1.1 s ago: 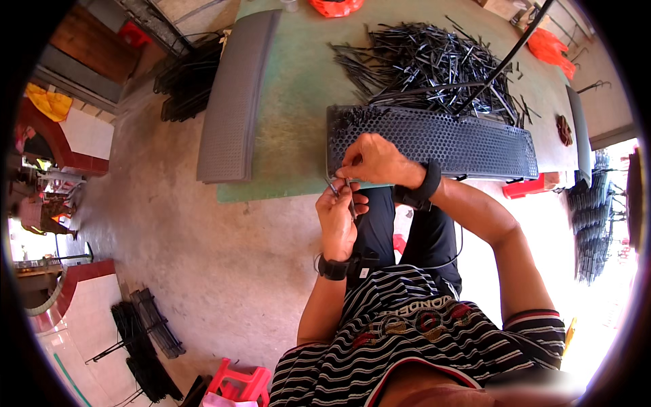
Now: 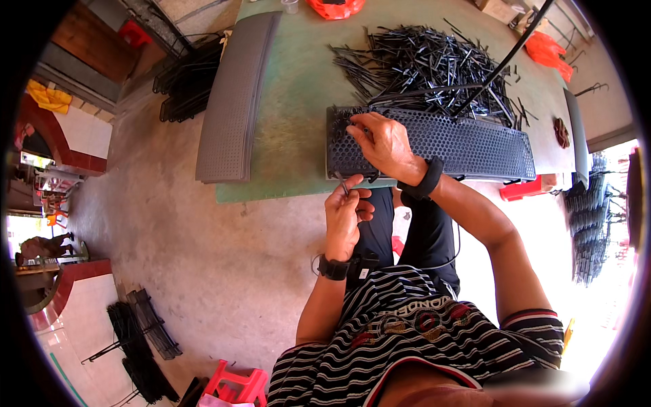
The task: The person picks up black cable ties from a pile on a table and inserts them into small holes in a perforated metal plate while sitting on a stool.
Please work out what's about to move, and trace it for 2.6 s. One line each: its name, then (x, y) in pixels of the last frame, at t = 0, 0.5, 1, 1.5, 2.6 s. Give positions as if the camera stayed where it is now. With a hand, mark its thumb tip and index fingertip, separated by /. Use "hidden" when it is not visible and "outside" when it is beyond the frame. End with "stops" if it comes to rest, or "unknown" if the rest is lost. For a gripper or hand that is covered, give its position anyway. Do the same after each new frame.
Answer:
left hand: (356, 190)/(360, 179) (355, 191)/(358, 180) (359, 196)/(357, 183) (324, 195)/(324, 185) (325, 83)/(340, 46)
right hand: (352, 131)/(354, 122) (345, 154)/(350, 147) (349, 126)/(347, 117) (342, 137)/(340, 132) (492, 168)/(489, 164)

